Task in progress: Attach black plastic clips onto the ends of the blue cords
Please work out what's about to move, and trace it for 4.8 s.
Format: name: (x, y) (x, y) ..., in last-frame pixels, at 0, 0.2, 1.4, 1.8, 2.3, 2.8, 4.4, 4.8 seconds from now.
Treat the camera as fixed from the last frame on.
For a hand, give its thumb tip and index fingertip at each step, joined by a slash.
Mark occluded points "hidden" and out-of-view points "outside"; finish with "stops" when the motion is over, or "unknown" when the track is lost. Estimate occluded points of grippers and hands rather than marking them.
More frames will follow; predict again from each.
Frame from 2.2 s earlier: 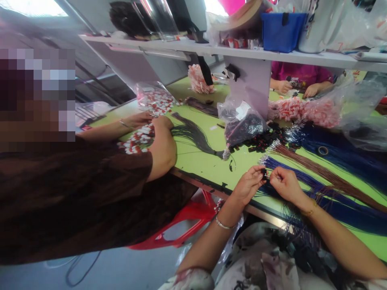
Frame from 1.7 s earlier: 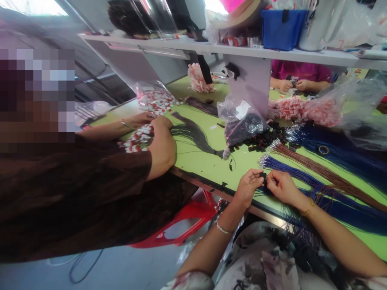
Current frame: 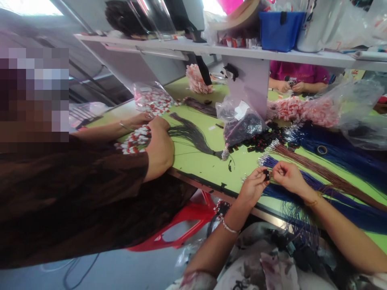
left hand: (267, 176)/(266, 170) (268, 177)/(268, 170) (273, 175)/(270, 171) (273, 176)/(271, 171) (271, 176)/(269, 171) (270, 177)/(268, 171) (298, 234)/(313, 237) (259, 160)/(262, 157)
right hand: (274, 173)/(276, 176) (276, 179)/(278, 181) (281, 153)/(282, 155) (277, 150)/(277, 152) (275, 163)/(276, 163) (278, 171)/(279, 175) (278, 174)/(278, 178) (271, 177)/(271, 178)

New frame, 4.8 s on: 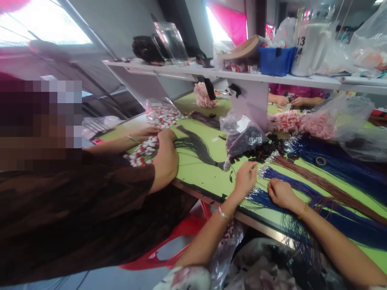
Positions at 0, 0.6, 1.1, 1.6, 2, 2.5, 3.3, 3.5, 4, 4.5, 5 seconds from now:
black plastic clip: hidden (256, 167) (263, 177) (265, 183) stops
left hand: (259, 171)/(262, 168) (255, 170)/(255, 165) (262, 178)/(263, 171) (264, 181)/(265, 176) (267, 183)/(266, 179) stops
right hand: (271, 188)/(271, 189) (271, 177)/(271, 180) (272, 183)/(273, 187) (272, 187)/(273, 191) (269, 188)/(271, 193) (280, 177)/(280, 176) (287, 174)/(289, 175) (292, 176)/(292, 179) (287, 170)/(287, 172) (272, 182)/(273, 184) (273, 189)/(274, 190)

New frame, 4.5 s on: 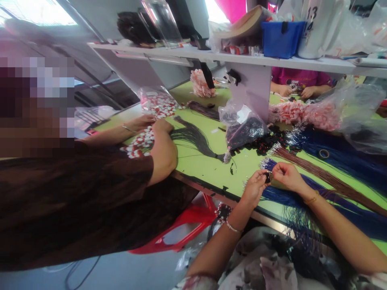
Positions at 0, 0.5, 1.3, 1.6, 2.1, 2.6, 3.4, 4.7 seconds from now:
left hand: (268, 176)/(267, 172) (268, 177)/(268, 172) (271, 176)/(269, 174) (272, 175)/(271, 173) (272, 176)/(272, 174) (271, 176)/(270, 173) (273, 177)/(271, 173) (263, 153)/(264, 151)
right hand: (274, 174)/(275, 176) (275, 181)/(276, 183) (275, 174)/(276, 178) (289, 157)/(290, 158) (290, 152)/(290, 154) (280, 168)/(280, 170) (278, 178)/(280, 181) (279, 189)/(280, 193)

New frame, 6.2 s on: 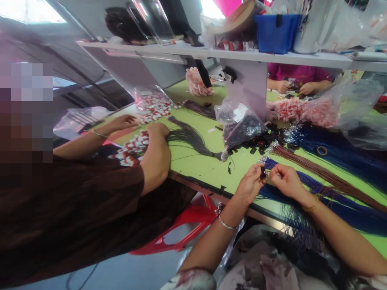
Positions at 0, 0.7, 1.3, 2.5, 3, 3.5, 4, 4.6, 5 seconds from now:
black plastic clip: (263, 172) (266, 176) (263, 177) (266, 174) (265, 174) (268, 177) stops
left hand: (263, 168)/(263, 167) (267, 173)/(264, 173) (265, 173)/(263, 173) (265, 171)/(266, 170) stops
right hand: (273, 176)/(273, 180) (271, 178)/(274, 183) (281, 166)/(282, 167) (273, 177)/(274, 180) (273, 178)/(274, 180) (272, 179)/(274, 183) (291, 155)/(292, 157) (276, 149)/(276, 151) (276, 172)/(277, 175)

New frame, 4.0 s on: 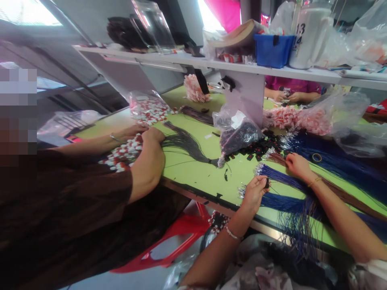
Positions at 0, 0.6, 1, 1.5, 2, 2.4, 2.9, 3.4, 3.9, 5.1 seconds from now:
black plastic clip: hidden hidden hidden hidden hidden hidden hidden (246, 158) (254, 178) (261, 187)
left hand: (267, 178)/(267, 179) (266, 179)/(266, 179) (264, 179)/(265, 178) (265, 179)/(265, 179) (269, 180)/(268, 180) outside (252, 155)/(250, 157) (249, 161)/(248, 155) (254, 178)/(254, 173) (262, 186)/(259, 183)
right hand: (288, 161)/(288, 163) (272, 155)/(273, 157) (273, 179)/(274, 182) (272, 182)/(275, 186) (273, 184)/(275, 188) (272, 191)/(274, 192) (269, 194)/(269, 196) (272, 192)/(272, 195) (264, 183)/(265, 187) (268, 182)/(268, 187)

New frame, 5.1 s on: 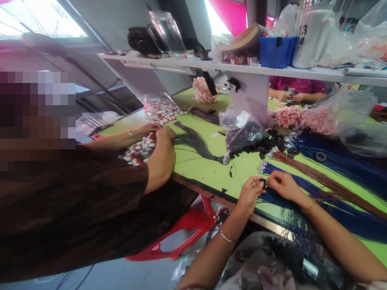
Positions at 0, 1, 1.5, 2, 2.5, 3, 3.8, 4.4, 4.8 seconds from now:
black plastic clip: (264, 184) (267, 181) (265, 180) (265, 179) (266, 180) (266, 180) (267, 181) (271, 179) (271, 179)
left hand: (265, 182)/(262, 180) (267, 180)/(265, 177) (265, 179)/(264, 177) (265, 178)/(264, 175) (267, 180)/(264, 176) (266, 180)/(264, 178) (269, 181)/(266, 179) (271, 177)/(269, 176) (271, 178)/(269, 176)
right hand: (271, 179)/(271, 184) (277, 160)/(277, 163) (273, 167)/(273, 169) (274, 181)/(275, 186) (271, 182)/(274, 187) (273, 181)/(275, 185) (272, 183)/(274, 188) (291, 159)/(292, 159) (292, 156)/(292, 158)

